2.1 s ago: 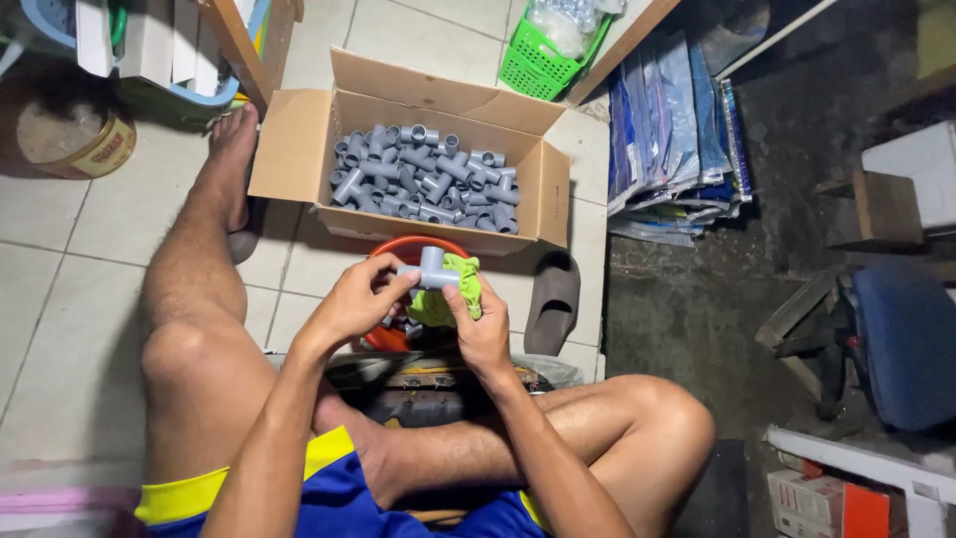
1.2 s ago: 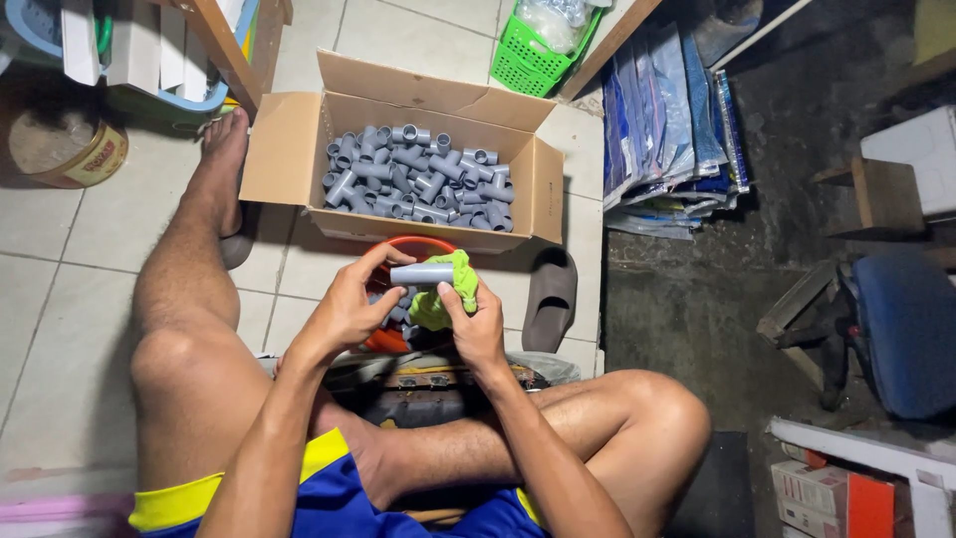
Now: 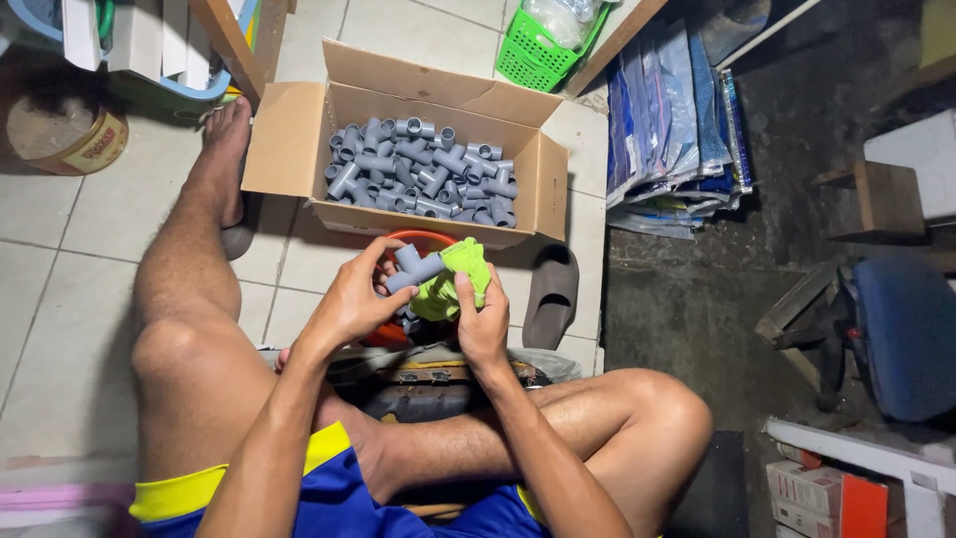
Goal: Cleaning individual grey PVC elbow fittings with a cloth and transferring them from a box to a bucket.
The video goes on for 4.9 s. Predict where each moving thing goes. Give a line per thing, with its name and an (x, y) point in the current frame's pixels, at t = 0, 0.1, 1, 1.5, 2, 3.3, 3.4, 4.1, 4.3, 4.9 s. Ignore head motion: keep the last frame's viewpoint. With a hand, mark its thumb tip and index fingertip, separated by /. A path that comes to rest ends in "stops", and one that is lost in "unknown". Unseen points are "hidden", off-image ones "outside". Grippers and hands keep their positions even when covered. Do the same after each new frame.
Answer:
grey PVC tee fitting: (414, 271) (413, 270) (426, 285) (414, 271) (416, 273) (419, 276) (419, 276) (439, 271) (436, 263) (414, 261)
lime green cloth: (456, 279) (456, 274) (448, 265) (448, 265) (451, 275) (453, 280) (453, 280) (477, 274) (473, 265) (442, 270)
left hand: (410, 297)/(403, 251) (409, 296)/(403, 250) (418, 307)/(423, 260) (412, 293)/(405, 252) (410, 298)/(412, 248) (416, 298)/(418, 251) (417, 299)/(425, 248) (425, 298)/(430, 250) (431, 297)/(418, 247) (422, 287)/(407, 254)
right hand: (458, 277)/(450, 271) (460, 274)/(449, 267) (445, 286)/(441, 266) (438, 290)/(434, 285) (439, 289)/(440, 276) (439, 286)/(442, 291) (439, 289)/(442, 296) (457, 272)/(468, 273) (462, 278)/(463, 260) (439, 308)/(425, 289)

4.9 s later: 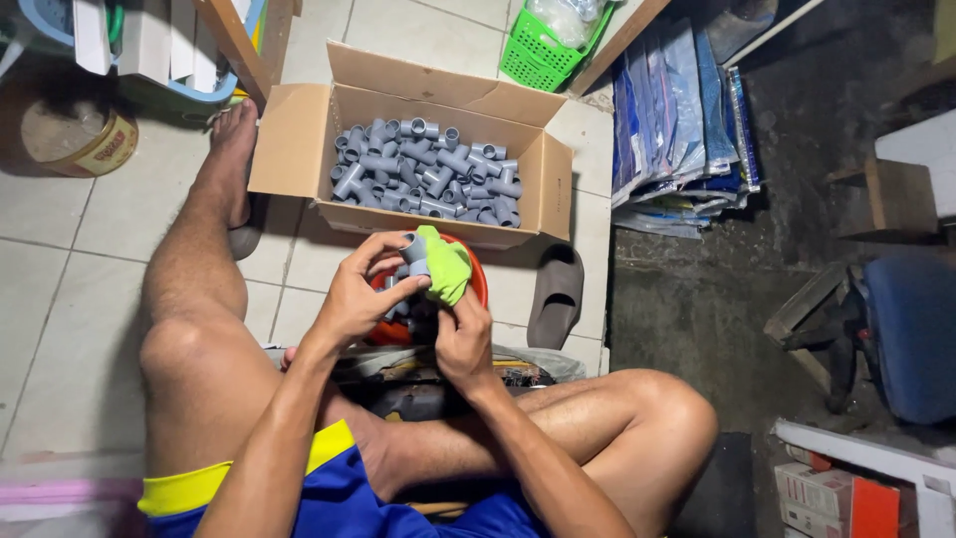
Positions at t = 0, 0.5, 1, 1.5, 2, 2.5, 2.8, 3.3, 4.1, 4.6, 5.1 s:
grey PVC tee fitting: (417, 259) (439, 277) (425, 262) (435, 266) (428, 253) (440, 245) (444, 246) (455, 247) (457, 254) stops
lime green cloth: (445, 267) (458, 277) (441, 279) (447, 284) (443, 273) (453, 261) (461, 262) (463, 228) (468, 236) (475, 252) (481, 256)
left hand: (424, 284)/(410, 251) (440, 288)/(430, 247) (428, 278)/(410, 242) (433, 283)/(420, 247) (437, 268)/(415, 230) (454, 265)/(439, 217) (455, 268)/(438, 217) (468, 268)/(458, 215) (464, 274)/(486, 221) (465, 283)/(471, 211) (474, 283)/(450, 202)
right hand: (442, 305)/(427, 286) (456, 280)/(463, 281) (447, 292)/(466, 262) (461, 280)/(452, 254) (454, 298)/(442, 236) (439, 295)/(459, 231) (469, 266)/(463, 234) (486, 247)/(459, 219) (468, 257)/(461, 210) (476, 257)/(467, 224) (496, 255)/(468, 241)

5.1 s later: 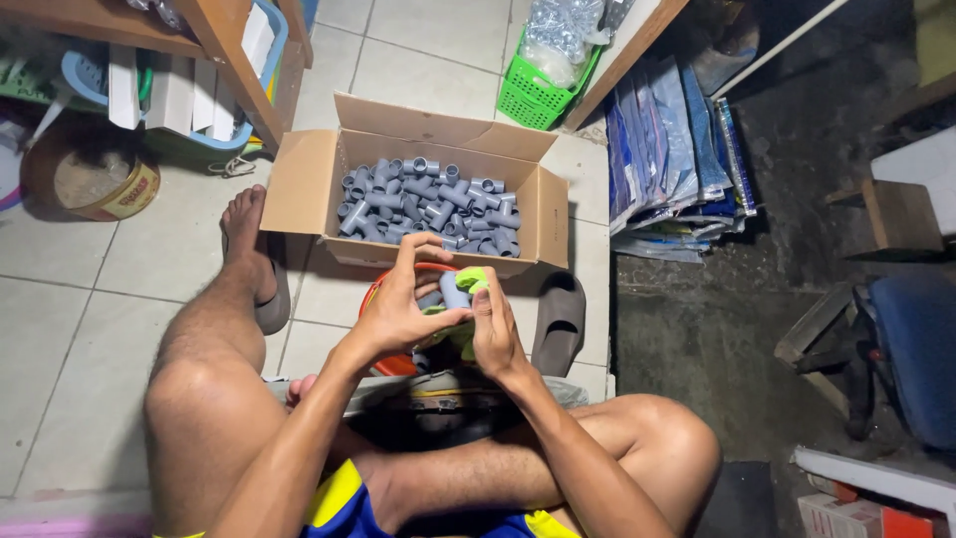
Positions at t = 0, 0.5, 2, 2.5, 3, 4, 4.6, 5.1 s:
grey PVC tee fitting: (453, 293) (468, 290) (439, 281) (412, 256) (454, 264) (458, 275) (448, 277) (446, 279)
lime green cloth: (471, 291) (466, 337) (464, 274) (459, 292) (473, 275) (459, 313) stops
left hand: (465, 318)/(439, 241) (457, 311)/(465, 253) (440, 274)/(437, 272) (413, 255)/(401, 237) (457, 293)/(441, 291) (467, 309)/(458, 239) (456, 307)/(449, 247) (456, 311)/(437, 256)
right hand: (484, 290)/(458, 277) (489, 278)/(467, 264) (459, 291)/(451, 257) (490, 274)/(494, 256) (472, 288)/(471, 259) (470, 282)/(470, 269) stops

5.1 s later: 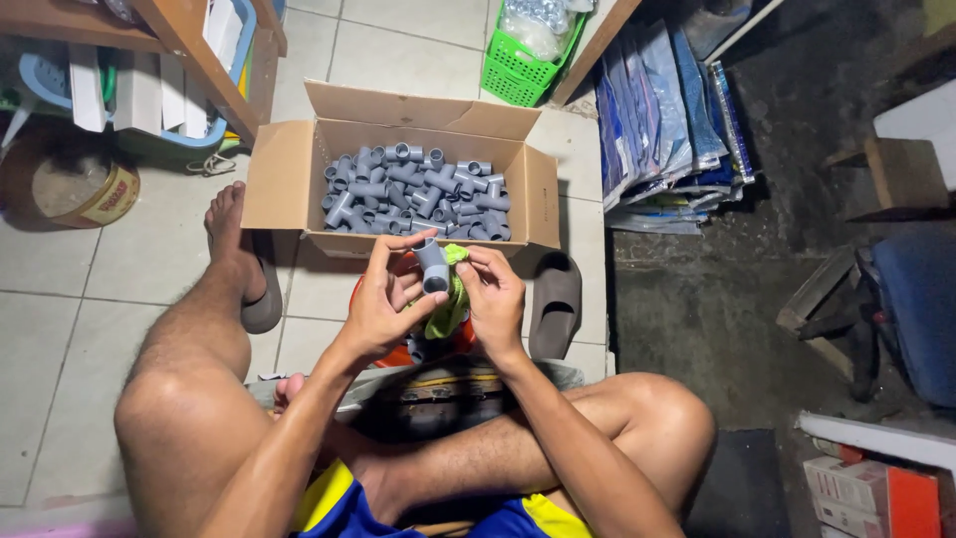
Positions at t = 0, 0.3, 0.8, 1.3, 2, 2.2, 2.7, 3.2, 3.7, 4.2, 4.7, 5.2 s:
left hand: (444, 297)/(421, 241) (450, 305)/(423, 242) (443, 290)/(416, 237) (448, 298)/(429, 236) (448, 292)/(428, 224) (453, 295)/(433, 229) (446, 296)/(425, 237) (451, 293)/(434, 240) (456, 299)/(442, 252) (438, 272)/(420, 246) (438, 263)/(440, 226) (458, 297)/(443, 241)
right hand: (459, 263)/(459, 253) (458, 261)/(458, 252) (451, 275)/(453, 266) (459, 261)/(459, 253) (461, 265)/(458, 252) (461, 259)/(458, 248) (447, 278)/(449, 268) (458, 262)/(459, 255) (468, 254)/(474, 250) (454, 276)/(461, 270) (442, 279)/(452, 269) (457, 261)/(457, 251)

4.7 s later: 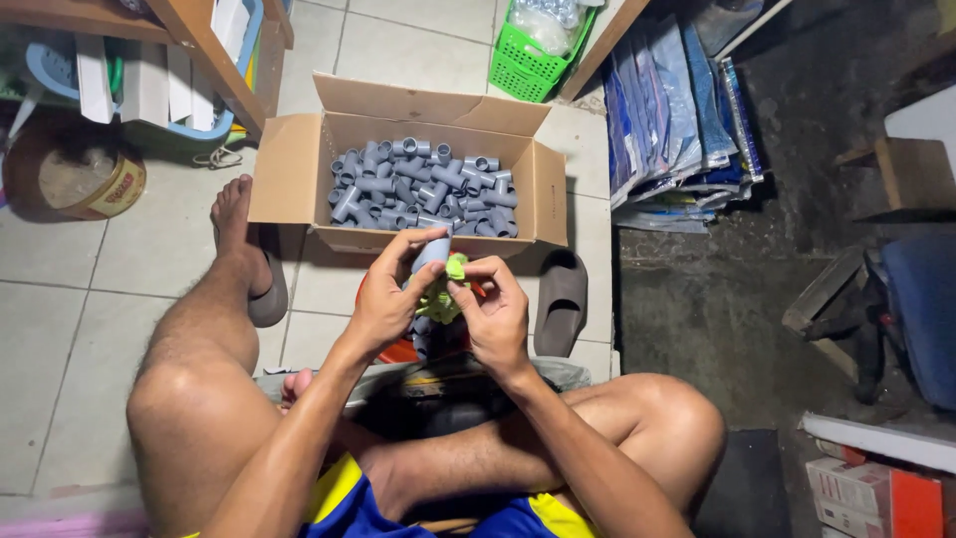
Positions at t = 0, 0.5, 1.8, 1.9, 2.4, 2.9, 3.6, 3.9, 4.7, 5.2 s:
grey PVC tee fitting: (432, 256) (441, 269) (430, 273) (434, 274) (424, 268) (423, 278) (440, 272) (431, 263) stops
left hand: (444, 265)/(447, 228) (464, 299)/(449, 243) (454, 289)/(431, 254) (458, 297)/(425, 256) (447, 267)/(444, 246) (454, 279)/(440, 255) (441, 279)/(453, 249) (438, 272)/(445, 236) (445, 277)/(449, 247) (441, 271)/(443, 245)
right hand: (448, 281)/(458, 270) (463, 263)/(463, 253) (456, 270)/(453, 255) (455, 268)/(456, 256) (447, 282)/(445, 269) (456, 274)/(457, 261) (458, 266)/(463, 257) (450, 275)/(456, 267) stops

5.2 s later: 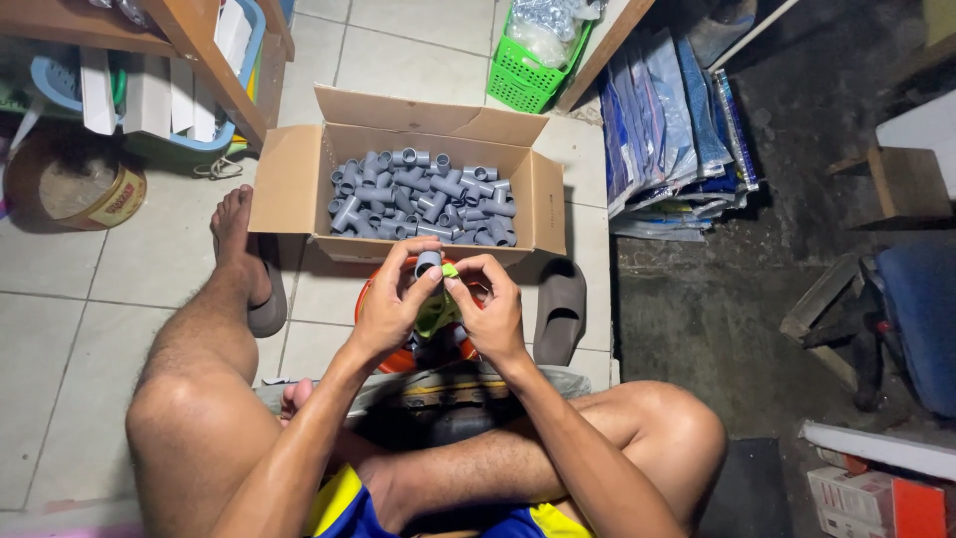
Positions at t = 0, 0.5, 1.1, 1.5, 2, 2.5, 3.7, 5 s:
grey PVC tee fitting: (429, 265) (433, 267) (434, 269) (431, 268) (430, 270) (432, 267) (434, 262) (453, 271)
lime green cloth: (438, 305) (440, 306) (444, 305) (442, 306) (442, 303) (442, 304) (449, 280) (427, 297)
left hand: (441, 274)/(443, 247) (443, 276)/(445, 250) (448, 278)/(446, 251) (446, 277)/(446, 250) (447, 278)/(443, 247) (450, 286)/(432, 243) (461, 292)/(423, 231) (458, 295)/(451, 245)
right hand: (447, 281)/(451, 273) (451, 278)/(452, 271) (451, 278)/(453, 271) (450, 280)/(453, 273) (451, 278)/(455, 269) (454, 278)/(456, 268) (458, 279)/(463, 270) (458, 280)/(466, 255)

